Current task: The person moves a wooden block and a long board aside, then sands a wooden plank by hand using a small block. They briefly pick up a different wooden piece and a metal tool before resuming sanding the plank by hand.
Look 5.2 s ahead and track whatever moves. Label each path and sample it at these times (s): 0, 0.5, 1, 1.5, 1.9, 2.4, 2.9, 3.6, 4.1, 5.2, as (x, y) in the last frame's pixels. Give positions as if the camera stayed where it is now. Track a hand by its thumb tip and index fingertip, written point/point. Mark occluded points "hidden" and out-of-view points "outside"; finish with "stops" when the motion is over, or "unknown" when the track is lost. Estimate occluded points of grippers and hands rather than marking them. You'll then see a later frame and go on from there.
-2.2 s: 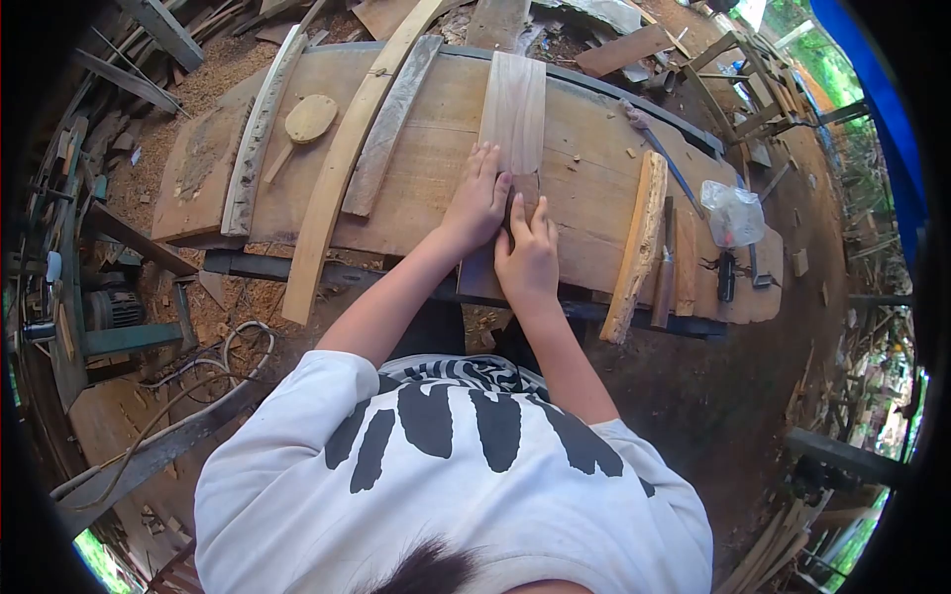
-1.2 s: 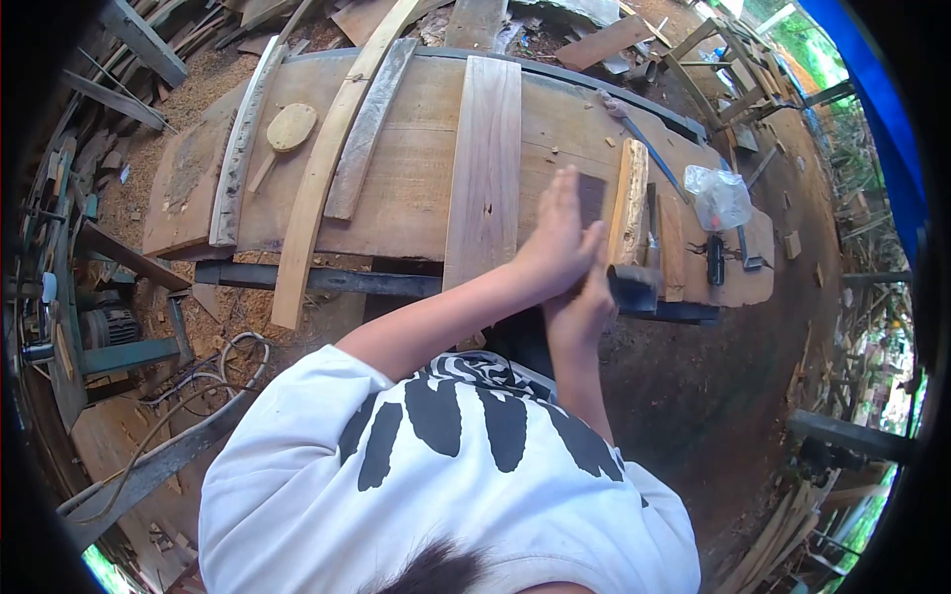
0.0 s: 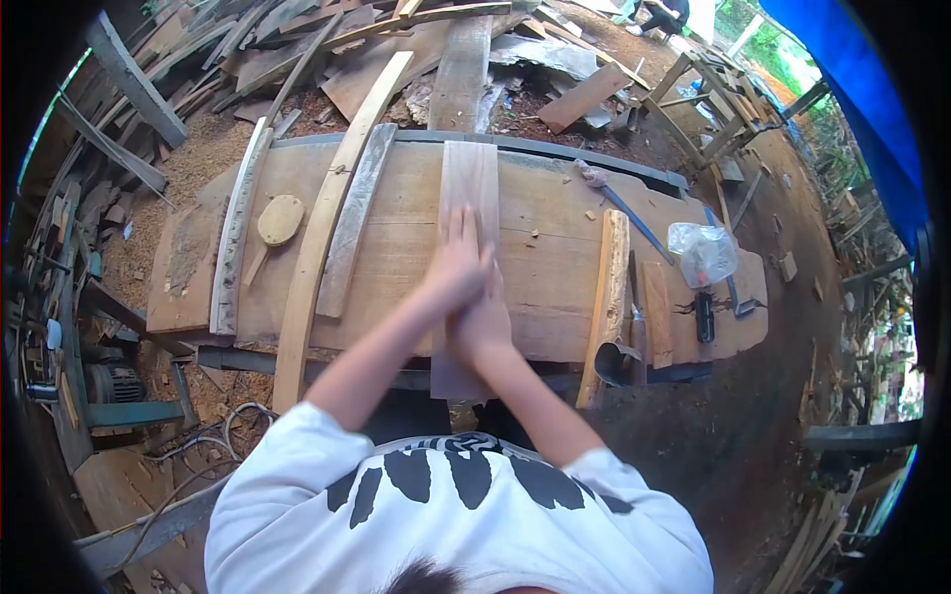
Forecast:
small brown sanding block: (471, 267) (469, 295) (467, 324) (463, 313) (460, 304) (460, 323) (461, 342) hidden hidden hidden
left hand: (489, 246)/(463, 207) (490, 193)/(468, 158) (487, 309)/(463, 257) (494, 180)/(474, 142) (491, 294)/(463, 242) (486, 175)/(463, 140) (482, 331)/(458, 278) (493, 227)/(488, 195) (502, 227)/(495, 186) (496, 164)/(482, 148)
right hand: (448, 303)/(456, 258) (455, 240)/(467, 201) (446, 364)/(454, 318) (461, 220)/(473, 186) (452, 347)/(464, 300) (458, 220)/(465, 187) (439, 386)/(449, 337) (457, 277)/(469, 234) (461, 265)/(468, 233) (454, 217)/(466, 178)

